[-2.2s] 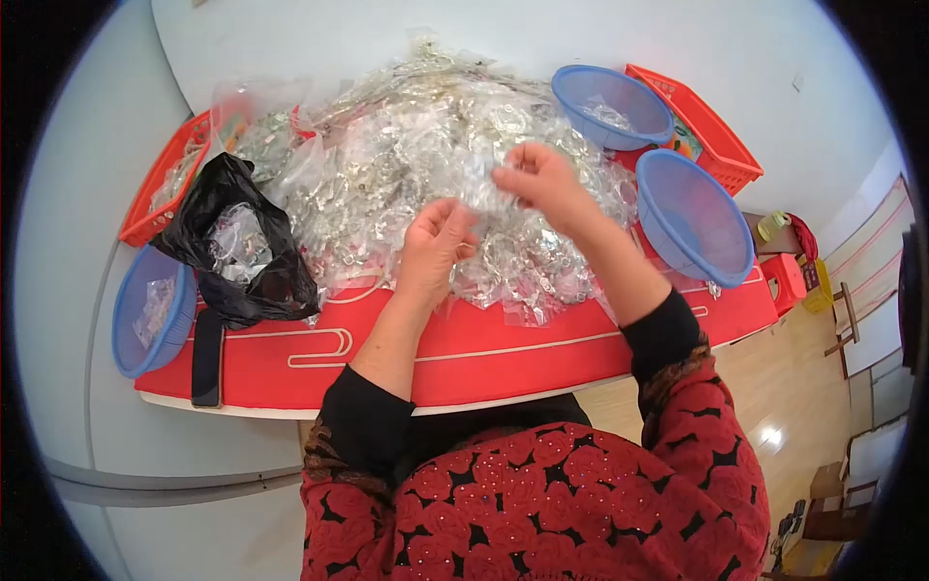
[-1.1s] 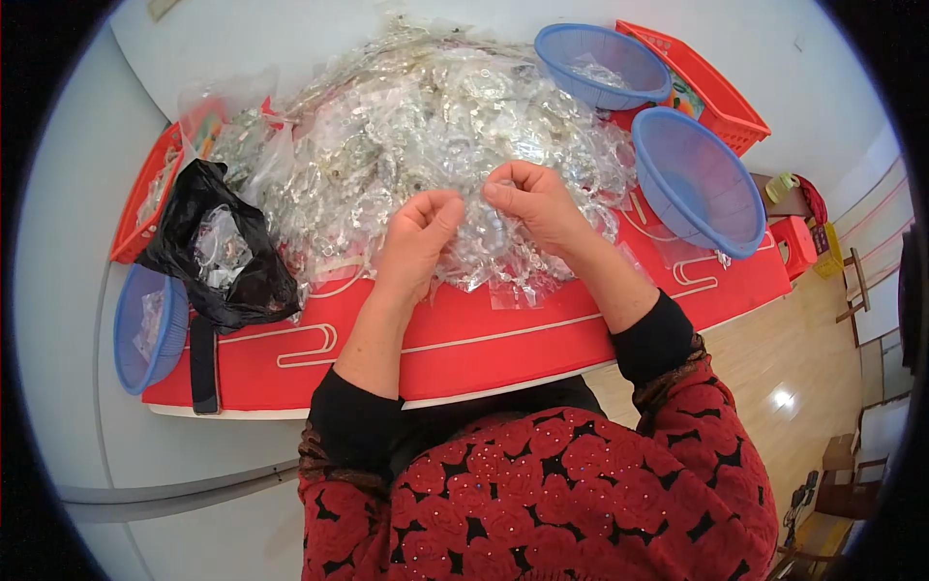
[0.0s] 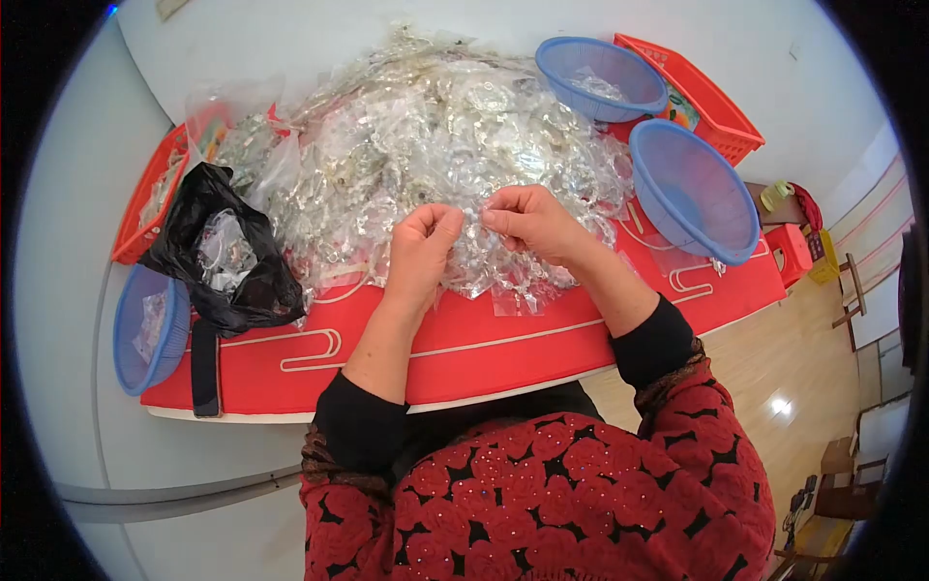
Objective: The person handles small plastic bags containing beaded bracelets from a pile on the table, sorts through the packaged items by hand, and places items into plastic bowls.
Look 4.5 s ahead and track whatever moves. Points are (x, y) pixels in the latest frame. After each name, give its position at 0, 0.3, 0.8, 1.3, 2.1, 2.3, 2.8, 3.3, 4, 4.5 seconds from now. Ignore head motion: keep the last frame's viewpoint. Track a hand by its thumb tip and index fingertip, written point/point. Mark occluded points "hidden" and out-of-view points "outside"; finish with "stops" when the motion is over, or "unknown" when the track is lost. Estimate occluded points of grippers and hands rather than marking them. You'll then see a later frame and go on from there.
small clear bag with beaded bracelet: (473, 232) (561, 69) hidden hidden hidden hidden hidden hidden hidden hidden
small clear bag with beaded bracelet: hidden hidden hidden (383, 184) (456, 189) (467, 198) (460, 200) (470, 201) stops
left hand: (455, 211)/(460, 215) (429, 200)/(441, 201) (404, 203)/(406, 204) (403, 204)/(402, 205) (443, 206)/(443, 204) (459, 218)/(457, 211) (460, 221)/(450, 197) (461, 220)/(459, 213) (456, 220)/(457, 213) (453, 216)/(439, 199)
right hand: (483, 215)/(483, 220) (578, 72)/(580, 81) (429, 149)/(430, 135) (385, 168)/(396, 163) (486, 203)/(485, 203) (487, 209)/(483, 211) (481, 206)/(477, 208) (493, 195)/(489, 203) (484, 214)/(483, 221) (491, 203)/(496, 211)

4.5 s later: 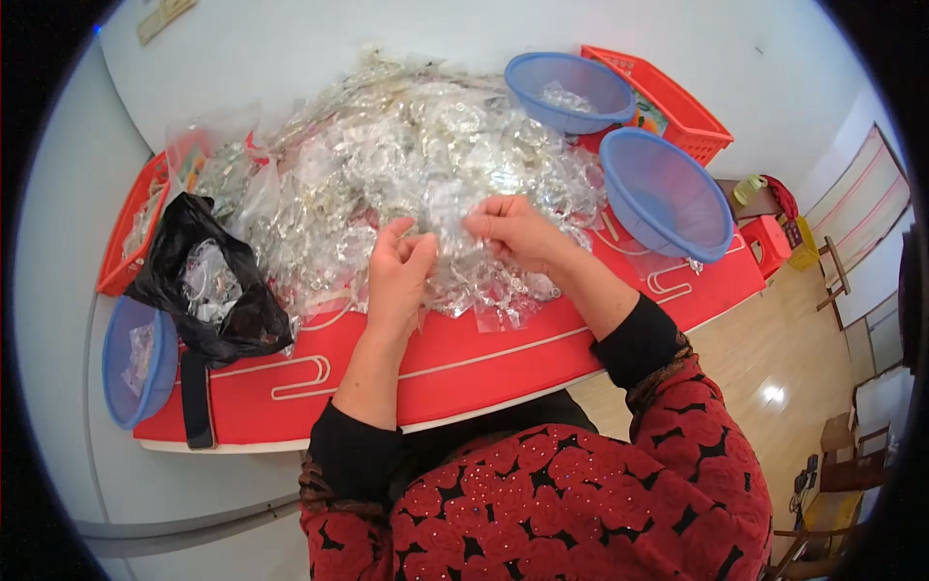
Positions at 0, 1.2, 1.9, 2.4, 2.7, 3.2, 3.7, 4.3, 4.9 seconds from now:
small clear bag with beaded bracelet: hidden hidden hidden (428, 225) (449, 225) (445, 226) (448, 229) (451, 238) (445, 240)
left hand: (432, 238)/(418, 222) (394, 234)/(391, 228) (398, 231)/(400, 229) (436, 241)/(437, 235) (442, 243)/(443, 242) (433, 241)/(436, 235) (428, 235)/(428, 230) (432, 239)/(436, 235) (424, 245)/(426, 242)
right hand: (468, 223)/(473, 230) (439, 177)/(421, 176) (429, 203)/(446, 193) (449, 238)/(445, 217) (462, 227)/(462, 225) (467, 227)/(461, 222) (474, 226)/(470, 224) (474, 232)/(469, 222) (471, 235)/(470, 228)

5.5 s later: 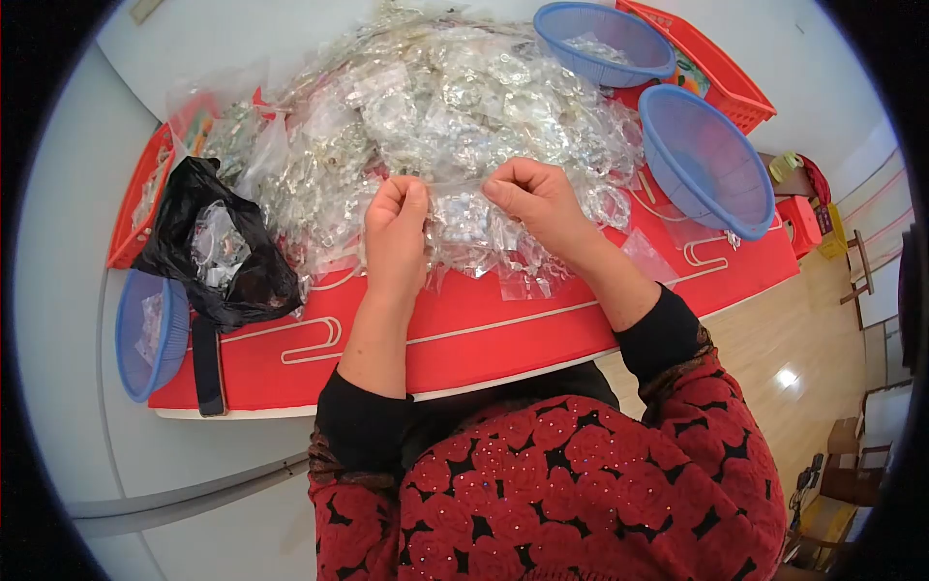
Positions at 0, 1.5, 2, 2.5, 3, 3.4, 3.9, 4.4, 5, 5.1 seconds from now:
small clear bag with beaded bracelet: (457, 212) (472, 202) (473, 209) (483, 215) (486, 221) (487, 210) (472, 214) (467, 206) hidden hidden
left hand: (418, 180)/(426, 186) (439, 190)/(438, 186) (458, 199)/(458, 192) (461, 200)/(462, 203) (463, 200)/(464, 202) (463, 203)/(462, 204) (444, 195)/(449, 204) (419, 185)/(437, 193) (396, 184)/(416, 186) (393, 184)/(414, 186)
right hand: (488, 188)/(491, 197) (494, 186)/(498, 189) (489, 205)/(492, 199) (500, 185)/(497, 191) (499, 182)/(498, 195) (507, 168)/(504, 191) (491, 185)/(493, 201) (495, 179)/(505, 199) (501, 146)/(499, 136) (480, 161)/(476, 147)

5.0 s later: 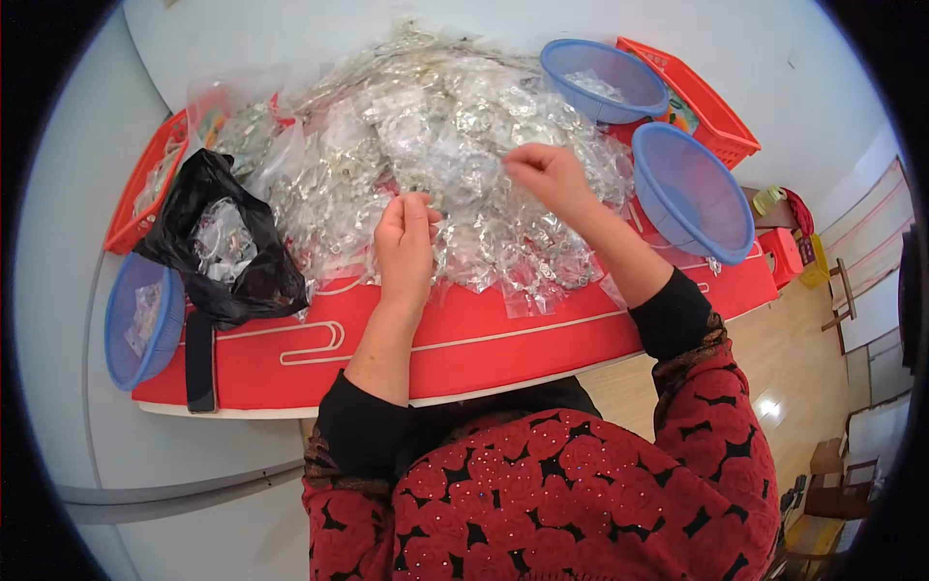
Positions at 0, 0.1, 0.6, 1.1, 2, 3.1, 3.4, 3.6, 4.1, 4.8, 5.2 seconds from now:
small clear bag with beaded bracelet: hidden hidden hidden (459, 161) (484, 216) (480, 216) (477, 221) (477, 215) (594, 60) hidden hidden
left hand: (415, 197)/(431, 201) (412, 197)/(429, 201) (425, 199)/(438, 203) (443, 197)/(445, 196) (464, 214)/(463, 212) (468, 222)/(462, 208) (463, 220)/(457, 204) (463, 216)/(453, 201) (435, 205)/(429, 197) stops
right hand: (511, 171)/(509, 163) (490, 183)/(487, 171) (487, 171)/(482, 152) (475, 171)/(474, 162) (504, 199)/(497, 198) (497, 214)/(495, 207) (496, 224)/(490, 214) (497, 217)/(493, 211) (595, 70)/(590, 74) (471, 207)/(446, 177) (471, 169)/(471, 146)

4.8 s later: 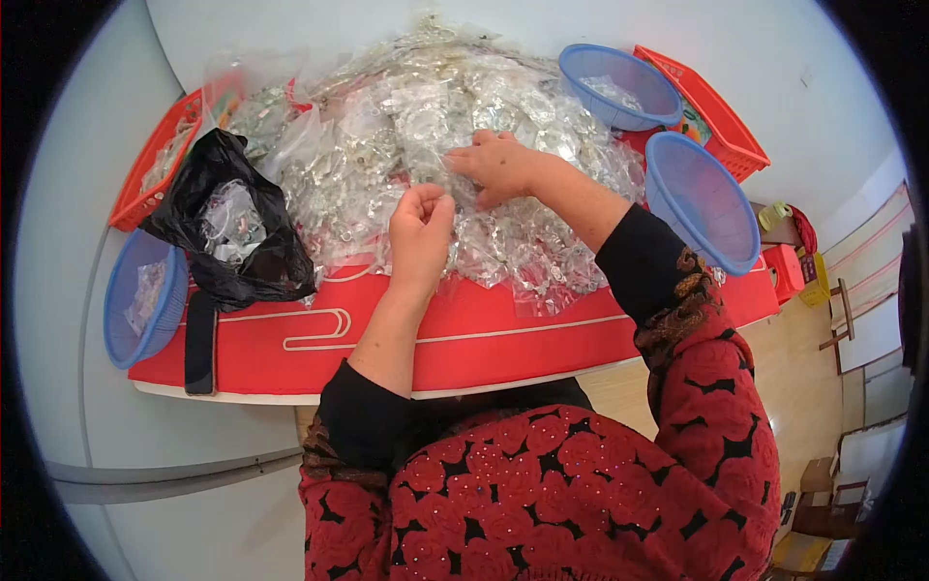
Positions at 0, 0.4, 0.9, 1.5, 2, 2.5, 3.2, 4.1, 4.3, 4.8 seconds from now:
small clear bag with beaded bracelet: hidden (469, 167) (496, 211) (499, 213) (493, 224) (527, 165) hidden hidden hidden hidden
left hand: (449, 200)/(446, 193) (453, 202)/(450, 195) (477, 212)/(473, 204) (482, 208)/(488, 210) (473, 207)/(482, 211) (455, 196)/(469, 208) (451, 203)/(445, 198) (527, 264)/(524, 257) stops
right hand: (485, 203)/(461, 171) (488, 165)/(490, 142) (515, 192)/(504, 197) (516, 193)/(506, 202) (514, 202)/(508, 207) (555, 149)/(550, 159) (638, 228)/(634, 215) (665, 286)/(662, 272) (666, 285)/(667, 269) (655, 311)/(669, 290)

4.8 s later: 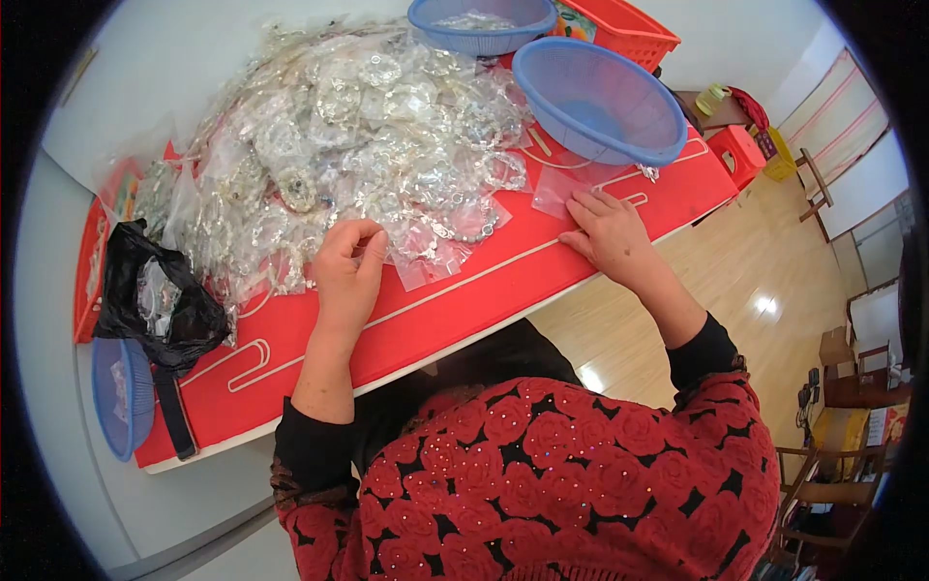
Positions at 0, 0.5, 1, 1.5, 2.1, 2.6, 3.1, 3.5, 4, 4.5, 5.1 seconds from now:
empty clear plastic bag: (562, 193) (562, 193) (563, 189) (576, 187) (582, 181) stops
small clear bag with beaded bracelet: hidden hidden hidden hidden hidden hidden hidden hidden (261, 169) (240, 169) (320, 176)
left hand: (382, 236)/(379, 235) (377, 236)/(376, 235) (377, 236)/(376, 233) (377, 235)/(376, 232) (374, 235)/(373, 232) (451, 267)/(443, 244) (429, 234)/(408, 170) (365, 202)/(362, 189) (275, 179)/(274, 172) (265, 183)/(259, 184) (325, 190)/(311, 171)
right hand: (570, 234)/(579, 206) (575, 232)/(577, 196) (579, 221)/(579, 196) (578, 225)/(575, 195) (585, 194)/(577, 178) (488, 231)/(478, 206) (420, 126)/(430, 131) (426, 149)/(428, 157) (365, 184)/(351, 134) (250, 155)/(250, 151) (338, 155)/(351, 166)

